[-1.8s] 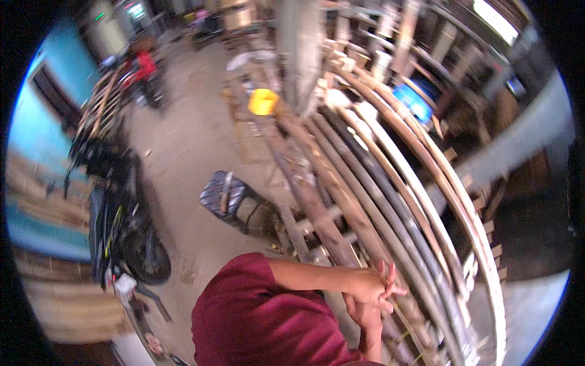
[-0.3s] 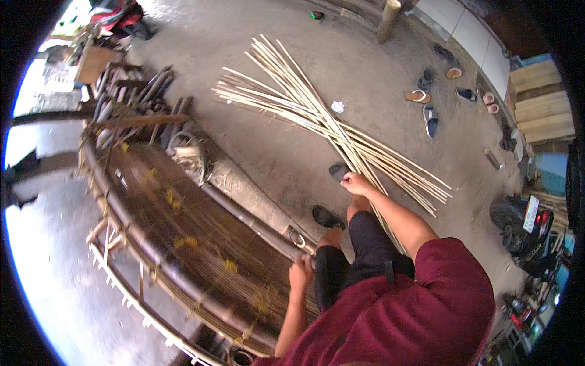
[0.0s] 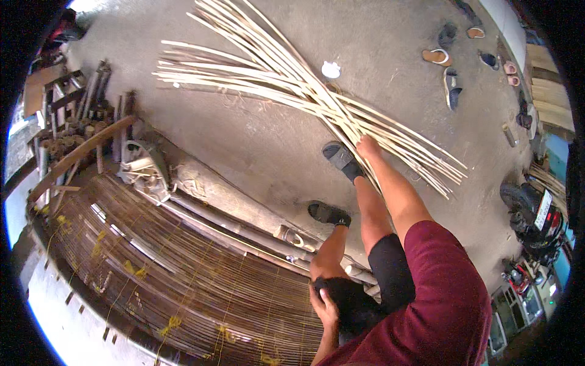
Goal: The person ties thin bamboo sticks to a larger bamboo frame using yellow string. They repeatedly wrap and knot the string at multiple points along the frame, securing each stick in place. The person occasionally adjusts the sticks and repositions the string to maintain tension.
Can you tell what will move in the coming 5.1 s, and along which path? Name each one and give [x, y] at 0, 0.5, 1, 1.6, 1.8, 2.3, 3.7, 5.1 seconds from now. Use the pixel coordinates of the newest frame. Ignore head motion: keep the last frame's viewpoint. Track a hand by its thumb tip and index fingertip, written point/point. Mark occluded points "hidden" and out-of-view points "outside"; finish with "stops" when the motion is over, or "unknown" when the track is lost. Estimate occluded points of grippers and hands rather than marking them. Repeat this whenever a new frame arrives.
thin bamboo stick: hidden [352, 123] hidden outside outside outside outside [91, 299]
yellow string: hidden hidden hidden hidden hidden hidden [82, 343] [46, 279]
left hand: [323, 291]/[311, 285] [323, 291]/[321, 289] [302, 300]/[297, 287] outside outside outside outside [65, 260]/[70, 264]
right hand: [357, 144]/[361, 142] [365, 138]/[367, 136] [222, 92]/[231, 84] outside outside unknown

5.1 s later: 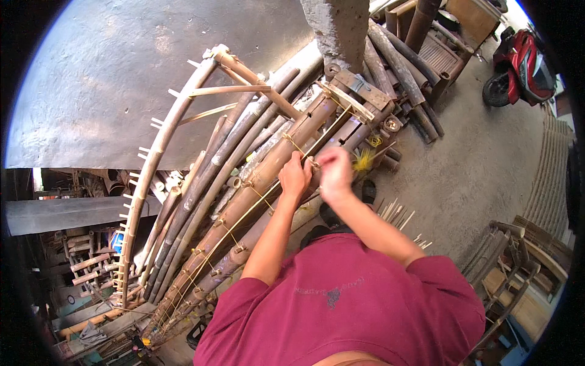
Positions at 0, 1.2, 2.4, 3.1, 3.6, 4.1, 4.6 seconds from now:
thin bamboo stick: [263, 198] [296, 164] [296, 164] [232, 230] [232, 231] [240, 222] [214, 252]
yellow string: [340, 105] [340, 105] [325, 127] [351, 93] stops
yellow string: [306, 156] [302, 158] hidden [310, 140] stops
yellow string: [261, 198] hidden hidden [272, 187] [274, 209] [234, 235] [234, 235]
yellow string: [233, 236] [233, 236] [233, 236] [233, 236] [233, 236] [233, 236] [197, 206]
left hand: [308, 160]/[300, 157] [294, 114]/[290, 120] [299, 84]/[297, 88] [268, 200]/[264, 195] [261, 197]/[263, 194] [233, 167]/[232, 162] [239, 225]/[236, 219]
right hand: [328, 153]/[322, 155] [367, 152]/[363, 152] [362, 162]/[369, 163] [253, 199]/[252, 207] [277, 243]/[289, 240] [263, 263]/[271, 253] [196, 235]/[204, 235]

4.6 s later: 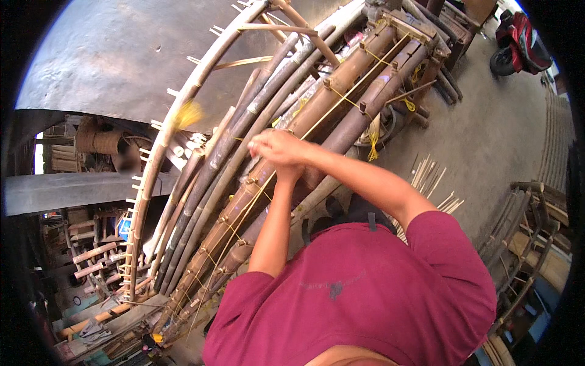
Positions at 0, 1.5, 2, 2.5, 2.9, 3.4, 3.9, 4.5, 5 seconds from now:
thin bamboo stick: [268, 182] [241, 215] stops
yellow string: [239, 139] [216, 202] [270, 204] [279, 185] [279, 193] [286, 204] [278, 203] [272, 201] [273, 200]
left hand: [301, 146]/[296, 141] [264, 183]/[262, 175] [248, 176]/[254, 174] [238, 154]/[241, 153] [251, 190]/[241, 183] [292, 223]/[297, 219] [285, 217]/[288, 213] [280, 212]/[280, 207] [279, 212]/[281, 208]
right hand: [257, 144]/[264, 149] [227, 189]/[238, 183] [273, 238]/[284, 237] [333, 192]/[331, 201] [331, 216]/[328, 226] [311, 237]/[311, 237] [291, 215]/[293, 212] [284, 210]/[284, 207] [284, 210]/[283, 207]

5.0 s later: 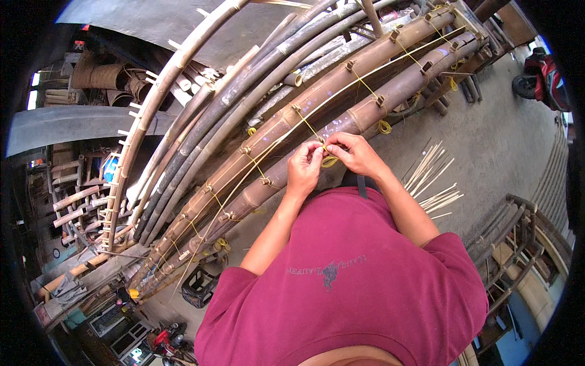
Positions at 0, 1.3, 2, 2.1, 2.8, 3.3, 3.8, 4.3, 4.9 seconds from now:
left hand: [321, 150]/[322, 146] [321, 151]/[320, 146] [320, 155]/[319, 149] [320, 156]/[319, 149] [322, 156]/[324, 151] [321, 154]/[319, 150] [320, 157]/[320, 152] [321, 161]/[322, 157] [318, 159]/[316, 157]
right hand: [331, 148]/[329, 145] [326, 150]/[325, 148] [328, 152]/[326, 150] [328, 152]/[328, 150] [330, 150]/[331, 151] [328, 153]/[328, 152] [327, 156]/[325, 156] [329, 155]/[330, 154] [326, 159]/[324, 158]

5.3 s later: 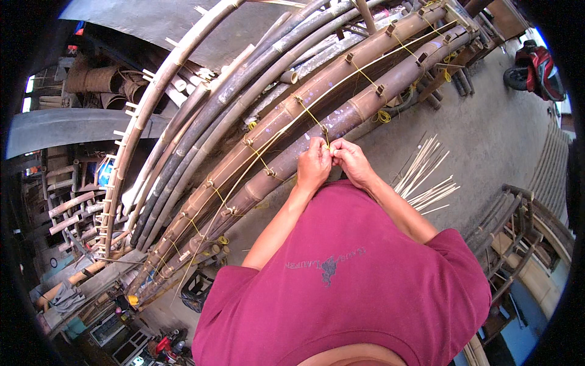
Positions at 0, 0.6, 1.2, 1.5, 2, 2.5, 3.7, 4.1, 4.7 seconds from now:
thin bamboo stick: [266, 146] [266, 146] [266, 146] [266, 146] [266, 146] [259, 145] [287, 125] [287, 125] [266, 137]
yellow string: [324, 131] [326, 143] [323, 144] [323, 143] [324, 133] [324, 126] [310, 121] [262, 153] [262, 153]
yellow string: [260, 157] [260, 157] [260, 157] [260, 157] [260, 157] [260, 157] [260, 157] [260, 157] [205, 149]
left hand: [325, 148]/[323, 147] [328, 174]/[324, 184] [298, 160]/[302, 183] [289, 164]/[293, 188] [295, 186]/[290, 185] [229, 187]/[227, 187] [286, 69]/[281, 70] [234, 112]/[231, 108] [261, 146]/[257, 141]
right hand: [333, 152]/[330, 153] [330, 131]/[321, 132] [324, 130]/[325, 136] [324, 129]/[325, 136] [332, 136]/[328, 141] [336, 141]/[335, 145] [332, 165]/[340, 168] [376, 152]/[376, 152] [218, 166]/[220, 165]

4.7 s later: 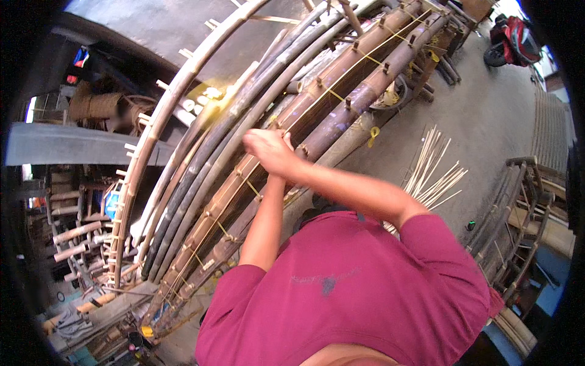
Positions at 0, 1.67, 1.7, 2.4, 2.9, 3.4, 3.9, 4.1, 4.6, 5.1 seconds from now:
thin bamboo stick: [294, 124] [268, 161] [267, 161] [257, 167] [242, 188] [238, 195] [238, 196] [238, 196] [234, 201] [231, 204]
yellow string: [239, 128] [221, 196] [216, 200] [258, 186] [191, 234] [218, 246] [222, 224] stops
yellow string: [251, 186] [251, 186] [251, 186] [251, 186] [251, 186] [251, 186] [214, 234] [204, 248] [176, 257] [202, 265]
left hand: [291, 133]/[285, 130] [251, 171]/[253, 165] [250, 172]/[252, 166] [235, 145]/[236, 144] [225, 215]/[222, 209] [219, 213]/[221, 210] [202, 178]/[203, 178] [188, 203]/[188, 198] [198, 243]/[199, 238] [188, 243]/[192, 239]
right hand: [258, 137]/[257, 140] [221, 166]/[233, 166] [217, 165]/[230, 169] [269, 233]/[269, 227] [204, 234]/[207, 236] [222, 259]/[238, 256] [243, 258]/[248, 253] [230, 277]/[225, 268] [173, 247]/[182, 239] [202, 289]/[214, 288]

